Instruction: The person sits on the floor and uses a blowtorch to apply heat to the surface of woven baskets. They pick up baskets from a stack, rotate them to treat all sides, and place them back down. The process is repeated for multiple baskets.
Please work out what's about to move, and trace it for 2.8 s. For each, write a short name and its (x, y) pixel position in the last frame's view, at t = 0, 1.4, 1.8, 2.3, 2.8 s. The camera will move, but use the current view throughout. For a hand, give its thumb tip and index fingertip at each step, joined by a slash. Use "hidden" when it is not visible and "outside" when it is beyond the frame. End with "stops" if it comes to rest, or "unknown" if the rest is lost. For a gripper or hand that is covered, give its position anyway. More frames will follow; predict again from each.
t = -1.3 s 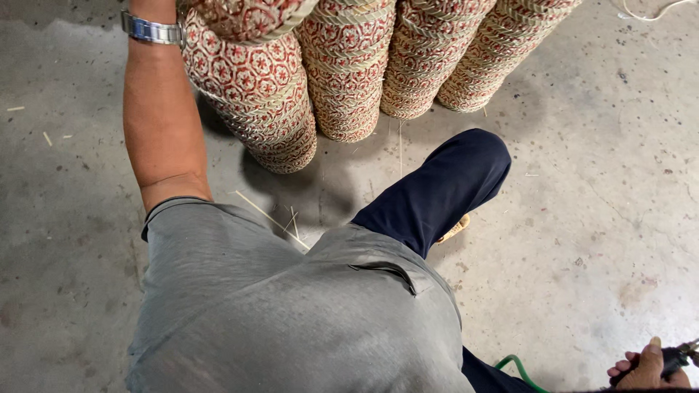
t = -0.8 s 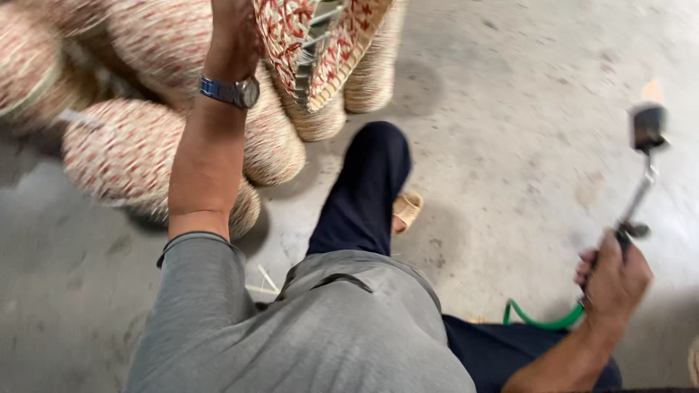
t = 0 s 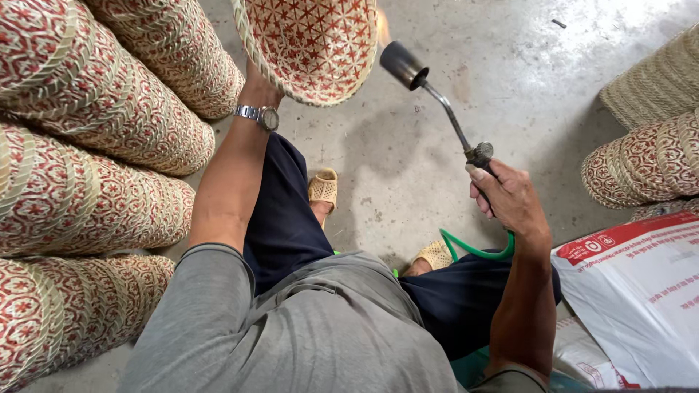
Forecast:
gas blowtorch with green hose: (450, 118) (429, 141) (432, 138) (454, 118) (473, 109)
red-patterned woven basket: (310, 46) (317, 58) (315, 58) (327, 67) (335, 83)
left hand: (257, 30)/(284, 22) (278, 37)/(276, 14) (264, 29)/(276, 43) (272, 34)/(281, 52) (288, 43)/(305, 52)
right hand: (471, 167)/(473, 189) (457, 179)/(468, 199) (463, 179)/(469, 200) (481, 160)/(486, 183) (494, 150)/(497, 173)

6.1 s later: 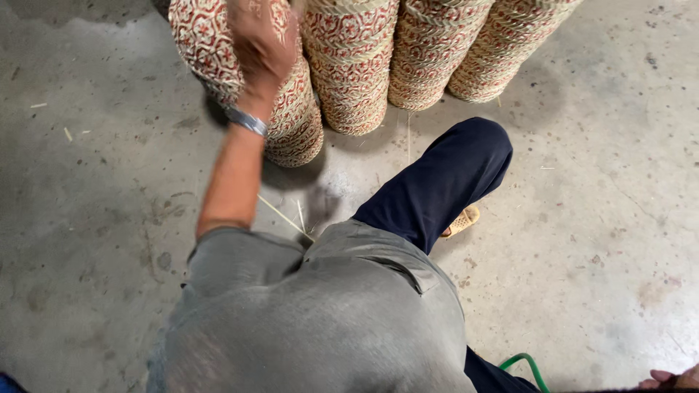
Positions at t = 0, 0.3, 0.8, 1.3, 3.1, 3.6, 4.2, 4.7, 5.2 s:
red-patterned woven basket: (224, 38) (256, 43) hidden hidden hidden hidden hidden hidden hidden
left hand: (312, 27)/outside (492, 152)/(507, 122) (617, 343)/(628, 331) (634, 391)/outside outside outside outside outside outside
right hand: (697, 358)/(673, 359) (680, 379)/(680, 389) (619, 372)/(653, 382) (588, 373)/outside unknown

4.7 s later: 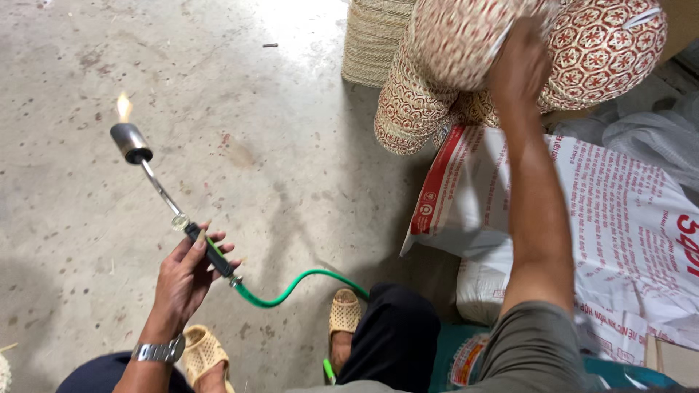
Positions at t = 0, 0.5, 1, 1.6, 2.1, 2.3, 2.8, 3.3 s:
gas blowtorch with green hose: (166, 196) (147, 219) (176, 266) (207, 263) (264, 238) (297, 223) (309, 214) (277, 231)
red-patterned woven basket: (472, 39) (331, 234) (330, 250) (257, 284) stops
red-patterned woven basket: hidden hidden (123, 316) (123, 316) (123, 316) (123, 316) (146, 295) (177, 306)
left hand: (198, 240)/(208, 226) (191, 260)/(196, 236) (195, 284)/(204, 267) (229, 281)/(235, 268) (253, 277)/(259, 254) (233, 276)/(219, 273) (215, 262)/(181, 251) (225, 268)/(219, 278)
right hand: (522, 38)/(530, 18) (358, 221)/(359, 221) (348, 227)/(353, 225) (273, 307)/(262, 271) (277, 276)/(278, 270) (304, 262)/(307, 257) (310, 251)/(316, 252) (289, 270)/(297, 268)

